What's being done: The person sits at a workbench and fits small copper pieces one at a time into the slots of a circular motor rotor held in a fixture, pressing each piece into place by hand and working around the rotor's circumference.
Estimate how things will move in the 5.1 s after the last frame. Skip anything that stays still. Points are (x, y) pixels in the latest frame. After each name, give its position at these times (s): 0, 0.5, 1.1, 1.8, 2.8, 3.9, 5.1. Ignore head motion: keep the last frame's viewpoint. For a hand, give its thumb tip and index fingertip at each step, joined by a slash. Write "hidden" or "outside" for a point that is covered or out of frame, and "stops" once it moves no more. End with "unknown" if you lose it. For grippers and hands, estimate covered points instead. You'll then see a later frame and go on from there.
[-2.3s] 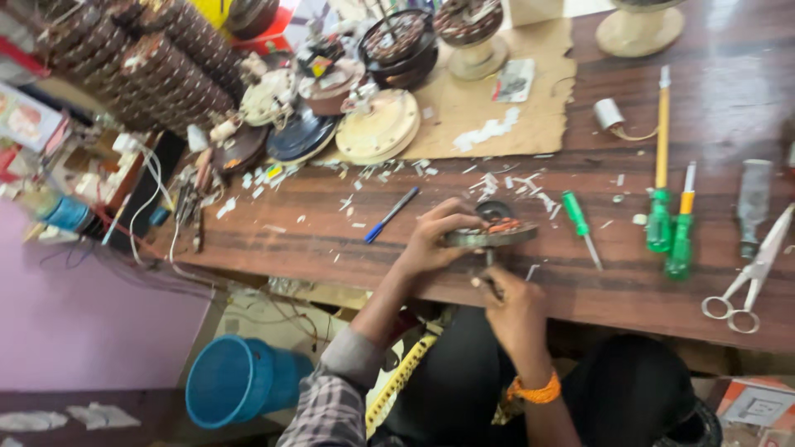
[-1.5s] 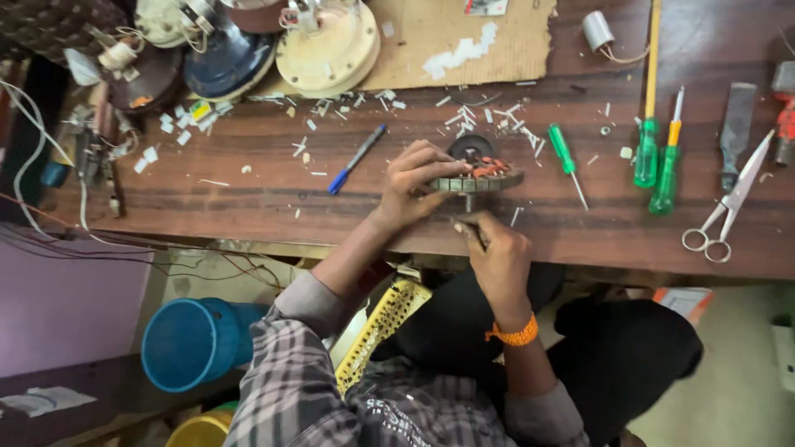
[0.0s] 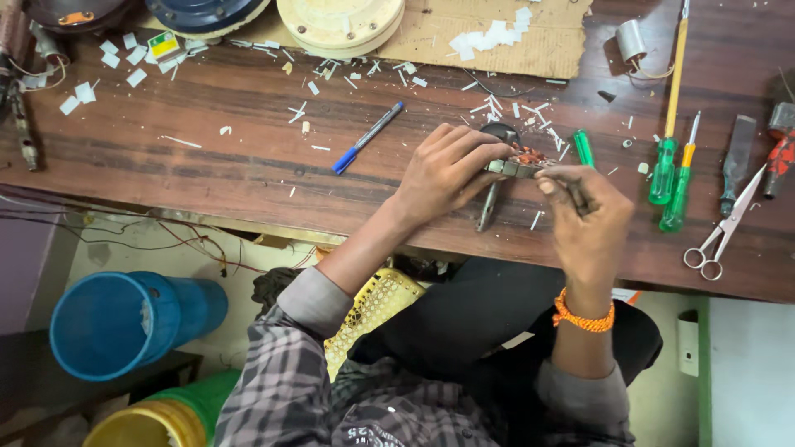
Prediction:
small dark rod-shaped hand tool: (575, 196) (572, 137) (560, 150) (531, 232) (595, 180) (538, 219) (501, 250)
left hand: (501, 177)/(505, 149) (504, 183)/(507, 159) (518, 161)/(528, 148) (509, 161)/(520, 154) (501, 190)/(515, 157) (503, 165)/(514, 159) (497, 172)/(501, 159)
right hand: (542, 178)/(546, 172) (537, 134)/(545, 124) (524, 147)/(538, 142) (511, 210)/(518, 209) (563, 161)/(565, 155) (514, 201)/(519, 192) (495, 235)/(490, 224)

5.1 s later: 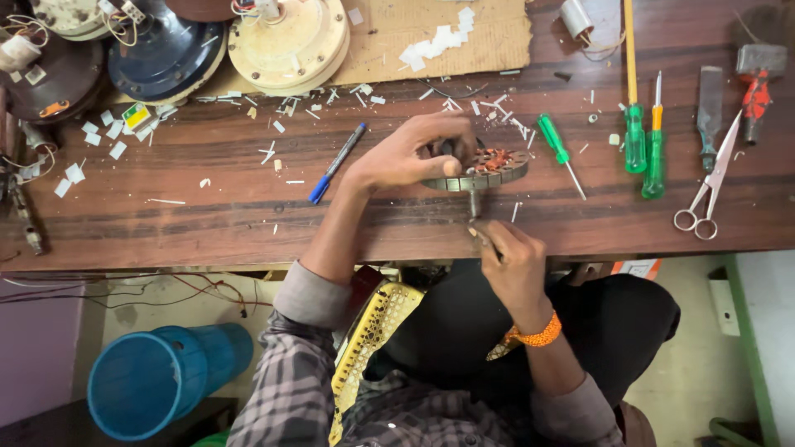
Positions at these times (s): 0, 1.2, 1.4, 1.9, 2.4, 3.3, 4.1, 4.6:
small dark rod-shaped hand tool: (493, 247) (562, 190) (550, 153) (515, 126) (514, 153) (544, 217) (544, 135) (530, 159)
left hand: (465, 174)/(471, 159) (482, 194)/(475, 159) (487, 189)/(474, 157) (485, 154)/(487, 137) (477, 162)/(493, 147) (484, 189)/(493, 150) (492, 201)/(478, 161) (484, 166)/(500, 151)
right hand: (485, 233)/(477, 223) (522, 177)/(531, 172) (514, 141)/(529, 140) (480, 125)/(508, 114) (477, 158)/(498, 147) (524, 206)/(528, 198) (505, 127)/(515, 117) (493, 161)/(507, 150)

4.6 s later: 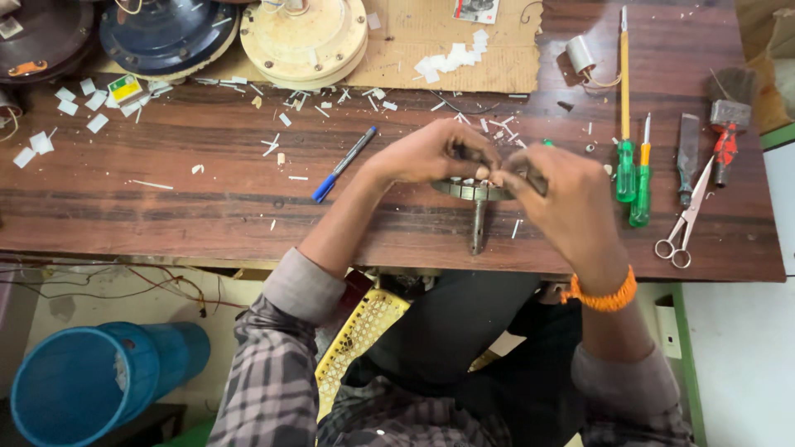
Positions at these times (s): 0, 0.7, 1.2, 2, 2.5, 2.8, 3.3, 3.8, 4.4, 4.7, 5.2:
small dark rod-shaped hand tool: (534, 179) (520, 238) (541, 205) (558, 202) (559, 202) (548, 164) (523, 154) (507, 220) (540, 234) (545, 233) (535, 246)
left hand: (488, 181)/(503, 169) (477, 204)/(499, 167) (473, 204)/(483, 175) (473, 203)/(481, 177) (474, 205)/(483, 177) (475, 205)/(482, 176) (498, 171)/(511, 156) (483, 177)/(495, 171) (483, 206)/(501, 167) (455, 209)/(488, 144) (409, 167)/(409, 165)
right hand: (499, 177)/(512, 168) (505, 227)/(508, 222) (516, 188)/(523, 178) (519, 190)/(528, 176) (521, 190)/(529, 179) (515, 155)/(523, 147) (494, 150)/(511, 139) (483, 213)/(495, 202) (518, 222)/(528, 220) (523, 218)/(529, 212) (508, 228)/(515, 232)

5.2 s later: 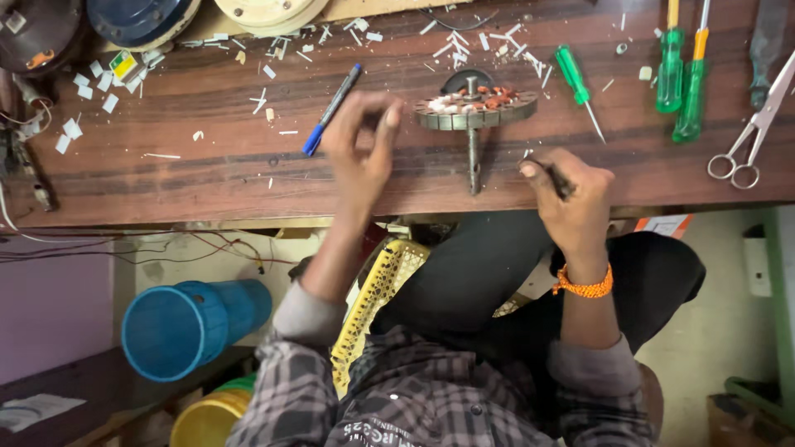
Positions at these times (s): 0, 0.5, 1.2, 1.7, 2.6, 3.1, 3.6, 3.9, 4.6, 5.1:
round metal motor rotor with copper windings and shaft: (476, 109) (476, 109) (485, 110) (487, 116) (492, 118) (492, 119) (493, 121) (479, 121) (490, 117) (494, 116)
small dark rod-shaped hand tool: (556, 179) (554, 181) (575, 176) (571, 109) (571, 96) (553, 78) (534, 62) (526, 127) (567, 179) (570, 128)
left hand: (400, 105)/(401, 102) (435, 154)/(430, 150) (478, 133)/(483, 98) (480, 136)/(480, 103) (485, 138)/(484, 110) (486, 138)/(485, 111) (501, 95)/(504, 46) (475, 109)/(489, 98) (492, 138)/(500, 94) (492, 137)/(493, 106)
right hand: (524, 161)/(534, 165) (523, 162)/(532, 169) (538, 169)/(539, 159) (526, 99)/(523, 91) (529, 87)/(523, 77) (507, 77)/(505, 65) (495, 55)/(516, 41) (488, 126)/(499, 106) (545, 164)/(548, 157) (527, 113)/(533, 103)

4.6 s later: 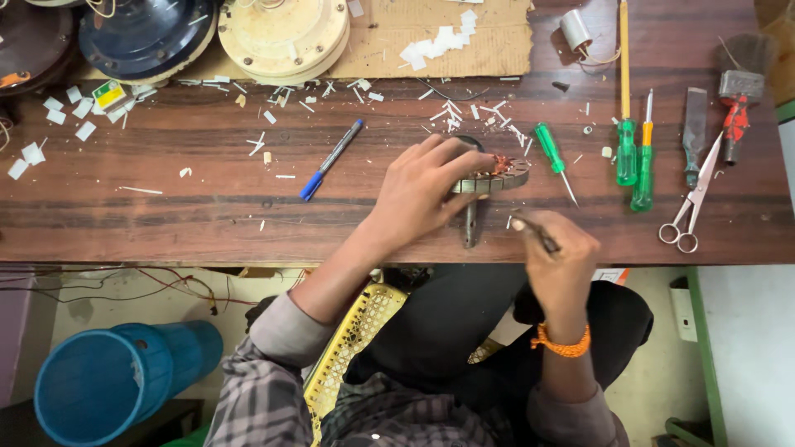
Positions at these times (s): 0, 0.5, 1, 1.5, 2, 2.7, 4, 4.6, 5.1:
small dark rod-shaped hand tool: (543, 236) (551, 194) (544, 154) (534, 141) (513, 217) (552, 244) (541, 170) (491, 241) (548, 213)
left hand: (482, 196)/(491, 160) (481, 196)/(485, 169) (481, 195)/(487, 168) (493, 157)/(495, 134) (471, 167)/(485, 154) (476, 197)/(489, 164) (485, 168)/(501, 149) (471, 215)/(483, 151) (472, 194)/(476, 166)
right hand: (523, 221)/(526, 215) (514, 177)/(519, 170) (513, 146)/(517, 140) (500, 136)/(515, 128) (489, 201)/(484, 189) (530, 229)/(533, 225) (500, 163)/(512, 169) (484, 230)/(480, 223) (521, 196)/(523, 190)

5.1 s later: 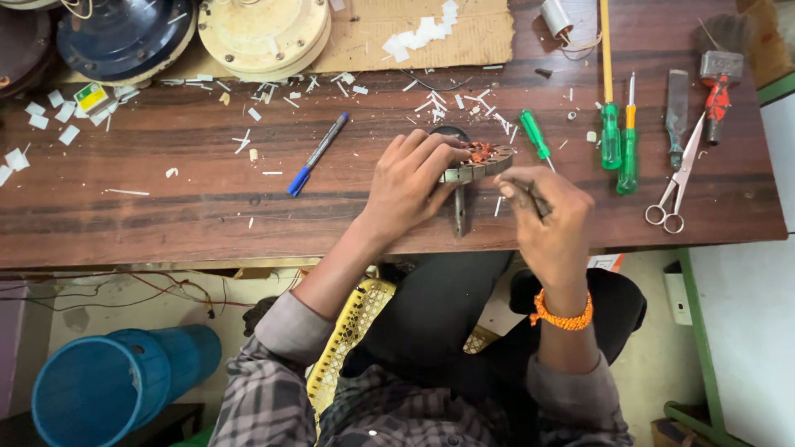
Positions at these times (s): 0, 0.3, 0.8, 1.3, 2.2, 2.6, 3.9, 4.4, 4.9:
small dark rod-shaped hand tool: (535, 200) (534, 157) (510, 120) (500, 196) (537, 200) (526, 148) (486, 224) (529, 194) (529, 137)
left hand: (459, 184)/(462, 156) (460, 183)/(461, 157) (479, 149)/(461, 117) (459, 159)/(471, 144) (459, 185)/(461, 159) (465, 186)/(465, 159) (466, 203)/(470, 147) (458, 183)/(473, 151) (463, 184)/(461, 158)
right hand: (508, 184)/(509, 178) (501, 146)/(503, 141) (473, 120)/(491, 106) (469, 185)/(473, 173) (511, 186)/(513, 176) (495, 140)/(499, 131) (480, 223)/(478, 210) (500, 179)/(503, 168) (495, 128)/(499, 119)

